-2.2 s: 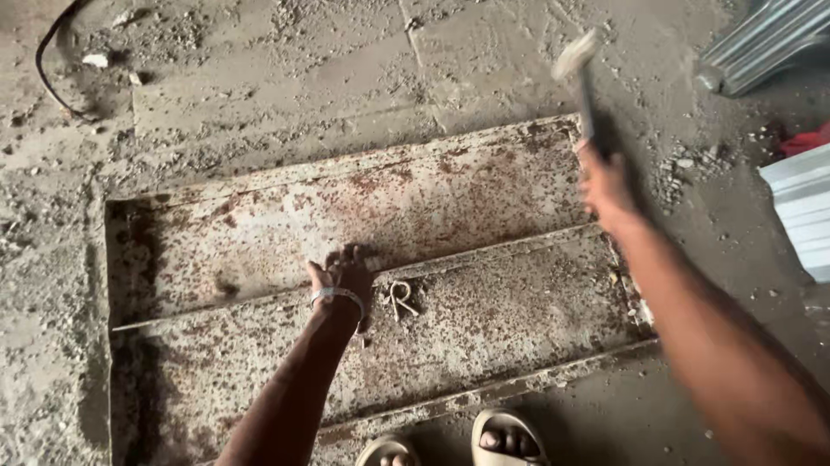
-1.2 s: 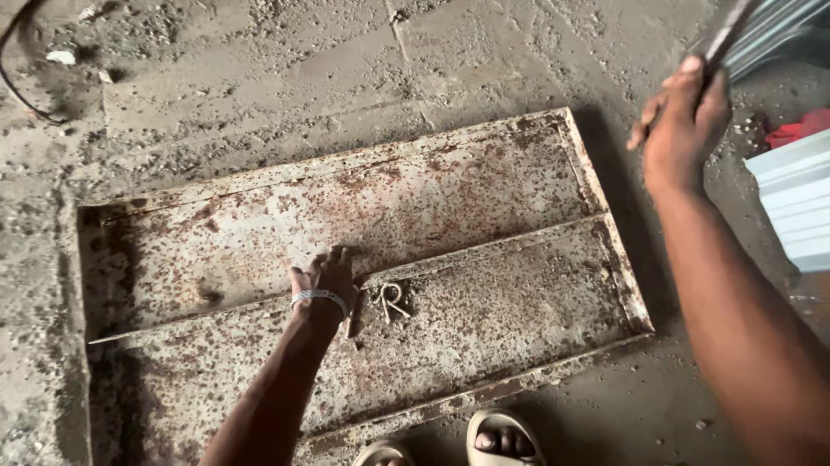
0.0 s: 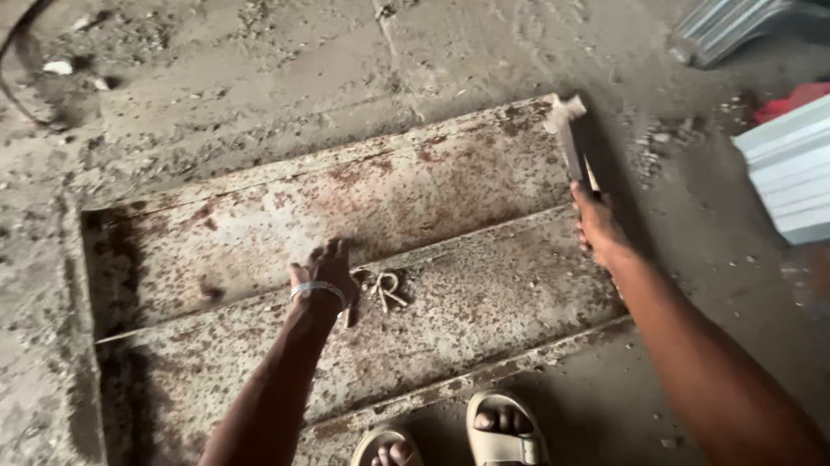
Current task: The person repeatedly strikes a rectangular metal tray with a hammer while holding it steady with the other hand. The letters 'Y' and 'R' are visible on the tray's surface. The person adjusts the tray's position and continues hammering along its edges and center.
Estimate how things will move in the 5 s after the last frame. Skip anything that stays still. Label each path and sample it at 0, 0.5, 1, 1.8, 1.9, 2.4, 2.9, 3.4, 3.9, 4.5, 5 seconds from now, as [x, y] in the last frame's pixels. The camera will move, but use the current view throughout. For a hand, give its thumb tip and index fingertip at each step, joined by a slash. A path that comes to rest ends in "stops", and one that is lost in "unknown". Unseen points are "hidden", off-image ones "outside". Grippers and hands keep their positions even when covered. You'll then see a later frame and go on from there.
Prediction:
hammer with dark metal handle: [573, 155] [603, 112] [707, 75] [782, 91] [781, 112] [665, 143] [600, 215] [828, 94] [674, 183] [621, 227] [804, 129]
right hand: [574, 185]/[578, 207] [591, 151]/[596, 158] [674, 130]/[665, 145] [705, 163]/[690, 175] [691, 170]/[675, 180] [659, 203]/[648, 225] [590, 247]/[597, 260] [726, 171]/[708, 184] [661, 232]/[657, 261] [616, 253]/[618, 283] [700, 198]/[688, 200]

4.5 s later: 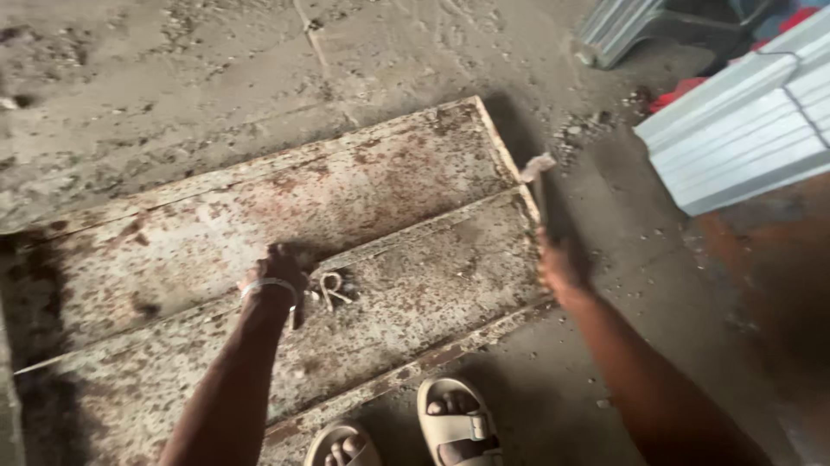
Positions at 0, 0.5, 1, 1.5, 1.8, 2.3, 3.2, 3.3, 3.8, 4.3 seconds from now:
hammer with dark metal handle: [539, 207] [663, 107] [545, 223] [567, 174] [721, 147] [578, 225] [570, 212] [605, 184] [532, 198] [485, 160]
left hand: [305, 279]/[279, 237] [302, 274]/[275, 244] [299, 300]/[276, 243] [314, 274]/[274, 242] [321, 268]/[280, 246] [322, 271]/[290, 246] [323, 276]/[282, 243] [323, 277]/[287, 244] [336, 284]/[290, 243] [322, 290]/[289, 246]
right hand: [537, 231]/[542, 259] [593, 172]/[587, 176] [546, 251]/[559, 271] [577, 202]/[570, 231] [677, 183]/[666, 188] [580, 274]/[586, 300] [577, 260]/[587, 276] [586, 241]/[594, 256] [539, 238]/[545, 258] [483, 211]/[500, 210]

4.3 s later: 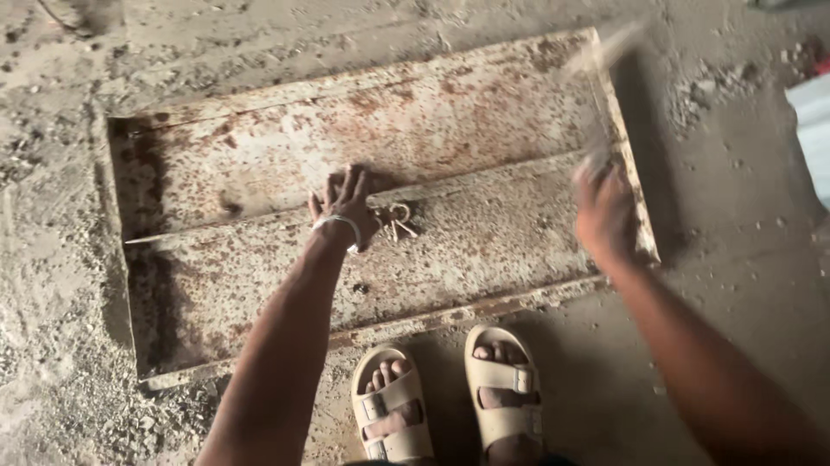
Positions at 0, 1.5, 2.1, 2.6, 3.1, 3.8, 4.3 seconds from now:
hammer with dark metal handle: [600, 104] [496, 149] outside outside [466, 104] [483, 91] outside
left hand: [392, 220]/[367, 171] [390, 237]/[358, 172] [369, 208]/[357, 162] [372, 206]/[356, 161] [387, 208]/[357, 169] [395, 207]/[360, 166] [396, 210]/[359, 163]
right hand: [584, 162]/[602, 165] [499, 192]/[501, 202] [507, 46]/[486, 64] [486, 12]/[485, 41] [476, 144]/[499, 159] [492, 138]/[507, 147] [552, 16]/outside

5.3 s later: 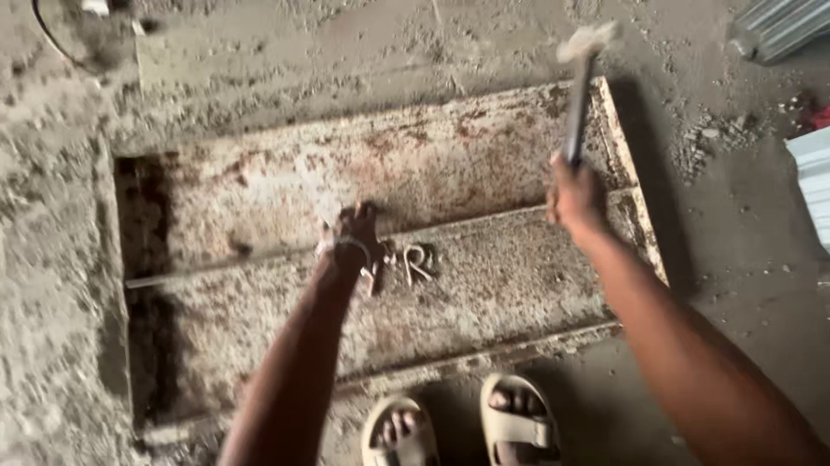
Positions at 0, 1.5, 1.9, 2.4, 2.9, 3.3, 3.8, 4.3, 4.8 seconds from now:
hammer with dark metal handle: [580, 97] [422, 143] [460, 27] [397, 152] [382, 63] [335, 172] [295, 172] [246, 167] outside
left hand: [391, 239]/[380, 202] [404, 253]/[369, 203] [395, 264]/[372, 207] [400, 258]/[368, 208] [384, 259]/[368, 221] [353, 200]/[357, 200] [322, 220]/[314, 227] [263, 198]/[241, 165] [72, 172]/[136, 167]
right hand: [560, 149]/[560, 172] [437, 184]/[452, 207] [447, 74]/[441, 95] [428, 190]/[460, 204] [373, 107]/[376, 132] [369, 207]/[391, 226] [418, 239]/[420, 191] [425, 245]/[422, 196] [424, 243]/[422, 195]

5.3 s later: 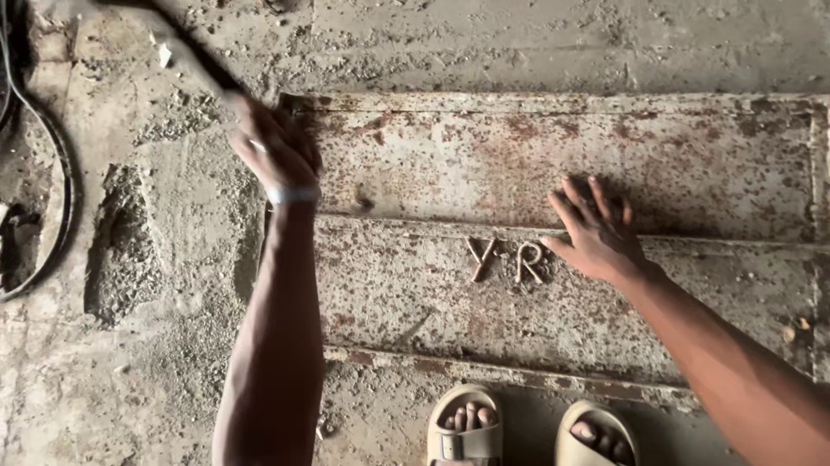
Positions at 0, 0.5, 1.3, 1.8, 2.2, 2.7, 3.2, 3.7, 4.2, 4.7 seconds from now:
hammer with dark metal handle: [188, 52] [336, 115] [257, 111] [274, 136] [88, 38] [239, 98] [286, 127] [163, 55] [182, 45] [320, 124]
left hand: [238, 106]/[284, 138] [338, 149]/[333, 172] [275, 145]/[289, 175] [295, 157]/[292, 192] [203, 107]/[215, 109] [262, 137]/[279, 161] [300, 156]/[295, 190] [251, 101]/[233, 94] [254, 113]/[283, 128] [324, 151]/[322, 167]

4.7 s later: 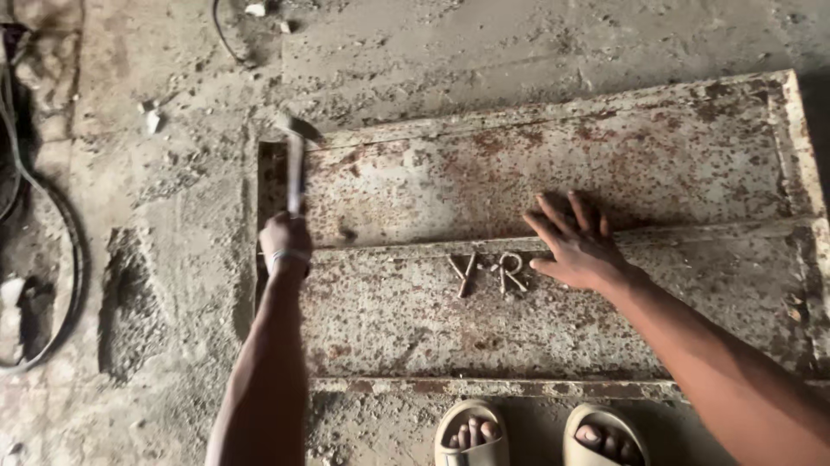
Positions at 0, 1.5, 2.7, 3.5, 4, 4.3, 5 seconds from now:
hammer with dark metal handle: [296, 168] [347, 158] [426, 150] [555, 197] [712, 21] [581, 118] [626, 100]
left hand: [301, 193]/[303, 207] [344, 191]/[347, 220] [409, 187]/[398, 202] [489, 244]/[476, 210] [479, 239]/[462, 206] [476, 240]/[461, 207] [475, 245]/[460, 210]
right hand: [529, 268]/[524, 214] [531, 265]/[525, 213] [542, 237]/[588, 178] [561, 237]/[558, 238] [694, 61]/[678, 39] [602, 169]/[614, 185] [634, 162]/[654, 175]

